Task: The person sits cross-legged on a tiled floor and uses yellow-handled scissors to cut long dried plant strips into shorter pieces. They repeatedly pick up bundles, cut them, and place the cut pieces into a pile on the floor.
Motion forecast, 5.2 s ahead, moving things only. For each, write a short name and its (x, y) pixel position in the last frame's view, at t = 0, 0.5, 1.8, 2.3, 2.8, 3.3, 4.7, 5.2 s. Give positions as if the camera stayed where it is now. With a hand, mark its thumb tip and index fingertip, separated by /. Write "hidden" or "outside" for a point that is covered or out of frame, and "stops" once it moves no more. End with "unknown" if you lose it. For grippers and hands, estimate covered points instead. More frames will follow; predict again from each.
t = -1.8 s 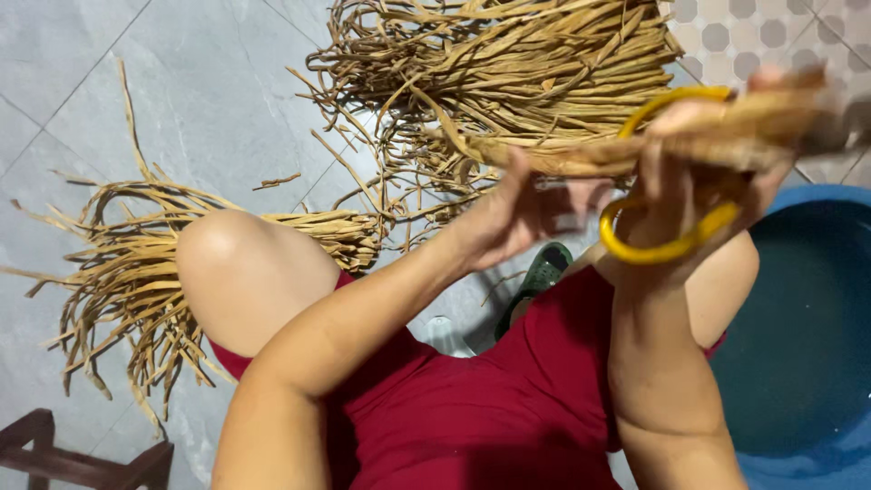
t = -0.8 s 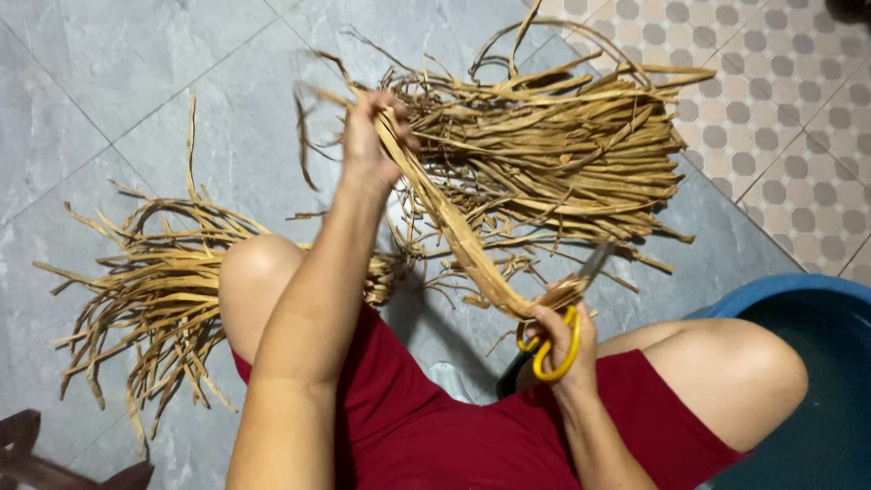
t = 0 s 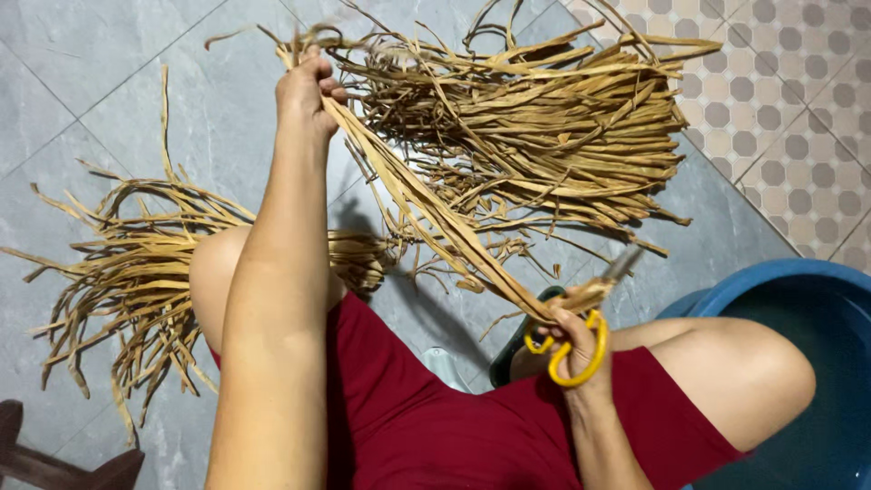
yellow-handled scissors: (585, 324) (631, 319) (615, 301) (534, 264) (535, 263) (544, 261) (536, 261) (517, 263)
bundle of long dried plant strips: (422, 201) (519, 240) (386, 169) (435, 197) (445, 196) (449, 204) (331, 210) (355, 227)
left hand: (324, 52)/(324, 37) (345, 103)/(352, 138) (406, 145)/(432, 151) (452, 207)/(473, 217) (459, 214)/(478, 219) (461, 231)/(454, 242) (303, 233)/(349, 247) (332, 251)/(375, 267)
right hand: (563, 313)/(571, 294) (623, 299)/(637, 289) (585, 299)/(620, 271) (508, 278)/(533, 215) (508, 277)/(530, 229) (513, 277)/(541, 222) (515, 273)/(500, 242) (503, 277)/(479, 249)

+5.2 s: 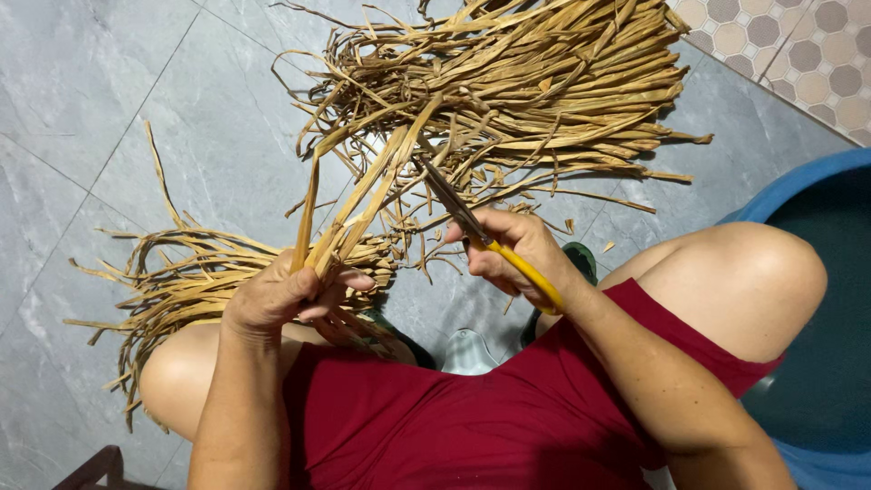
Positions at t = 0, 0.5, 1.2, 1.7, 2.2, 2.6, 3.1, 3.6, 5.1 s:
yellow-handled scissors: (490, 245) (500, 222) (512, 220) (460, 205) (464, 187) (443, 180) (424, 194) (354, 291) (447, 162)
bundle of long dried plant strips: (324, 245) (324, 254) (274, 261) (265, 272) (232, 302) (225, 333) (165, 298) (262, 268) (48, 318)
left hand: (304, 276)/(356, 278) (297, 293)/(346, 268) (256, 294)/(305, 264) (238, 311)/(287, 294) (197, 341)/(259, 336) (193, 372)/(254, 355) (130, 303)/(201, 269) (193, 248)/(241, 215) outside/(21, 308)
right hand: (475, 265)/(451, 238) (486, 239)/(464, 208) (508, 214)/(486, 208) (456, 200)/(435, 203) (453, 172)/(445, 187) (430, 170)/(423, 180) (398, 193)/(408, 192) (343, 328)/(335, 281) (433, 157)/(431, 151)

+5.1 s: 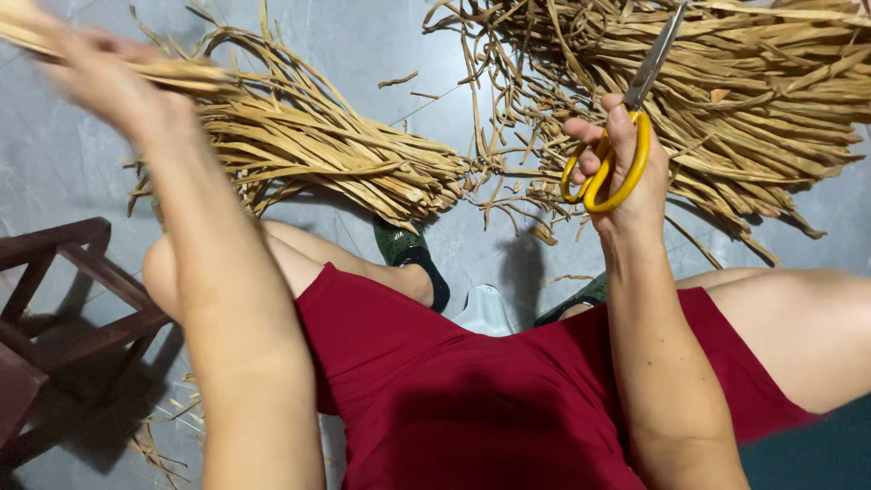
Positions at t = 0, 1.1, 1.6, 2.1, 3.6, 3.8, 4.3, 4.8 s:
yellow-handled scissors: (626, 122) outside outside outside outside (828, 141) (854, 122) (783, 115)
bundle of long dried plant strips: (116, 57) (327, 144) hidden hidden hidden hidden hidden hidden
bundle of brownish dried plant strips: hidden hidden hidden hidden outside (730, 13) (654, 130) (671, 196)
left hand: (58, 15)/(92, 30) (410, 152)/(379, 138) (535, 53)/(529, 10) (645, 0)/outside outside outside/(754, 1) (669, 160)/(686, 150) (653, 259)/(658, 255)
right hand: (623, 108)/(611, 101) outside outside outside outside (769, 153)/(834, 93) (813, 115)/(834, 88) (740, 146)/(762, 81)

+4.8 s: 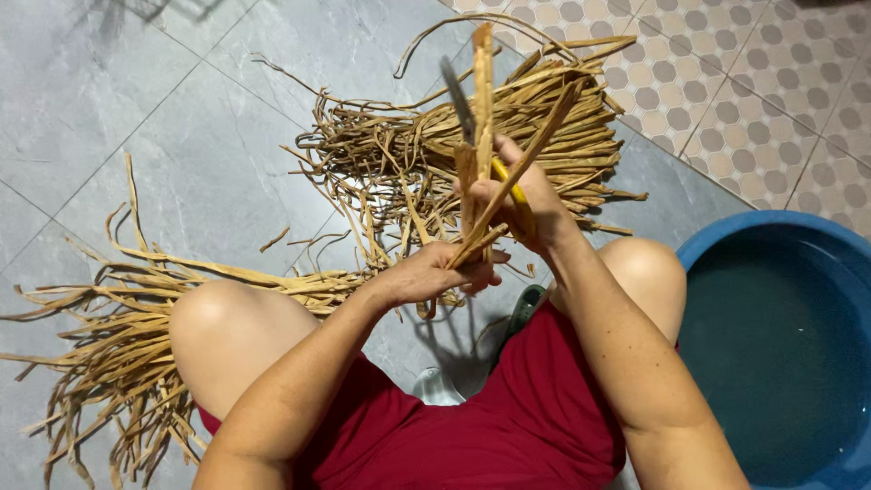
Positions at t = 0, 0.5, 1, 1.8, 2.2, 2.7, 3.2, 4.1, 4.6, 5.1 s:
yellow-handled scissors: (490, 157) (496, 174) (466, 195) (514, 165) (527, 159) (520, 161) (515, 168) (485, 209) (463, 238) (470, 226)
bundle of brownish dried plant strips: (470, 231) (452, 215) (444, 209) (444, 238) (456, 258) (436, 247) (430, 239) (418, 224) stops
left hand: (488, 278)/(497, 274) (473, 240)/(478, 253) (478, 246)/(478, 228) (476, 265)/(475, 229) (483, 287)/(486, 249) (476, 246)/(470, 216) (466, 227)/(457, 209) (437, 201)/(436, 188) (425, 196)/(423, 187) (435, 200)/(433, 194)
right hand: (474, 185)/(472, 142) (465, 198)/(465, 146) (442, 217)/(445, 171) (490, 171)/(506, 128) (496, 173)/(505, 140) (492, 178)/(505, 139) (480, 187)/(497, 149) (450, 222)/(473, 166) (434, 257)/(451, 193) (443, 240)/(451, 210)

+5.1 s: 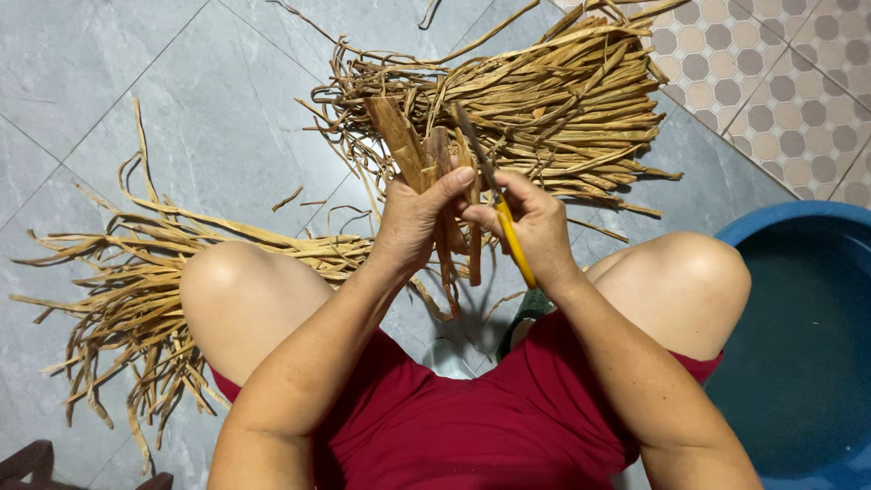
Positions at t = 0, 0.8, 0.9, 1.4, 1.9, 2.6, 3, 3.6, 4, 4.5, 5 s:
yellow-handled scissors: (498, 201) (508, 184) (493, 197) (515, 180) (514, 207) (526, 219) (519, 216) (524, 186) (525, 186) (531, 186) (528, 177)
bundle of brownish dried plant strips: (435, 197) (438, 198) (439, 198) (451, 205) (418, 187) (426, 177) (415, 190) (450, 205) stops
left hand: (464, 172)/(462, 165) (446, 160)/(460, 148) (449, 162)/(466, 145) (459, 175)/(480, 166) (447, 170)/(439, 158) (452, 186)/(452, 163) (442, 171)/(442, 152) (476, 192)/(486, 173) (467, 183)/(473, 168) (473, 188)/(478, 176) (466, 180)/(477, 169)
right hand: (469, 215)/(478, 182) (470, 204)/(493, 165) (464, 210)/(484, 170) (486, 200)/(489, 168) (485, 227)/(497, 176) (499, 237)/(509, 203) (488, 236)/(511, 187) (488, 204)/(505, 168) (491, 203)/(514, 159) (497, 203)/(519, 157) (495, 194)/(512, 157)

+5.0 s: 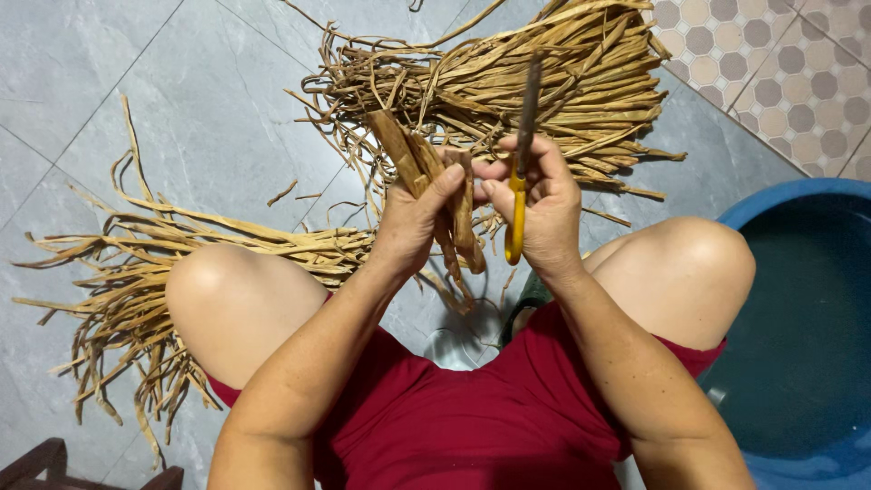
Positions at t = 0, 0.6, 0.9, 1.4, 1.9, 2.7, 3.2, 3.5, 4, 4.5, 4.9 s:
yellow-handled scissors: (521, 166) (505, 170) (511, 155) (527, 151) (535, 151) (538, 175) (520, 211) (520, 215) (525, 199) (517, 182) (532, 146)
bundle of brownish dried plant strips: (438, 201) (460, 218) (455, 217) (447, 215) (422, 202) (417, 190) (408, 190) (402, 184) (392, 185) (440, 216) (447, 209)
left hand: (457, 172)/(468, 159) (473, 223)/(488, 207) (476, 213)/(490, 162) (469, 183)/(486, 179) (408, 137)/(420, 155) (455, 176)/(449, 159) (438, 178)/(445, 167) (436, 176)/(435, 168) (428, 173)/(430, 169) (474, 185)/(478, 175) (473, 191)/(483, 158)
right hand: (487, 185)/(504, 146) (473, 186)/(498, 135) (483, 174)/(501, 132) (493, 174)/(507, 132) (497, 173)/(514, 133) (499, 191)/(517, 133) (493, 233)/(500, 174) (491, 240)/(502, 179) (495, 221)/(501, 196) (474, 202)/(495, 156) (497, 168)/(507, 132)

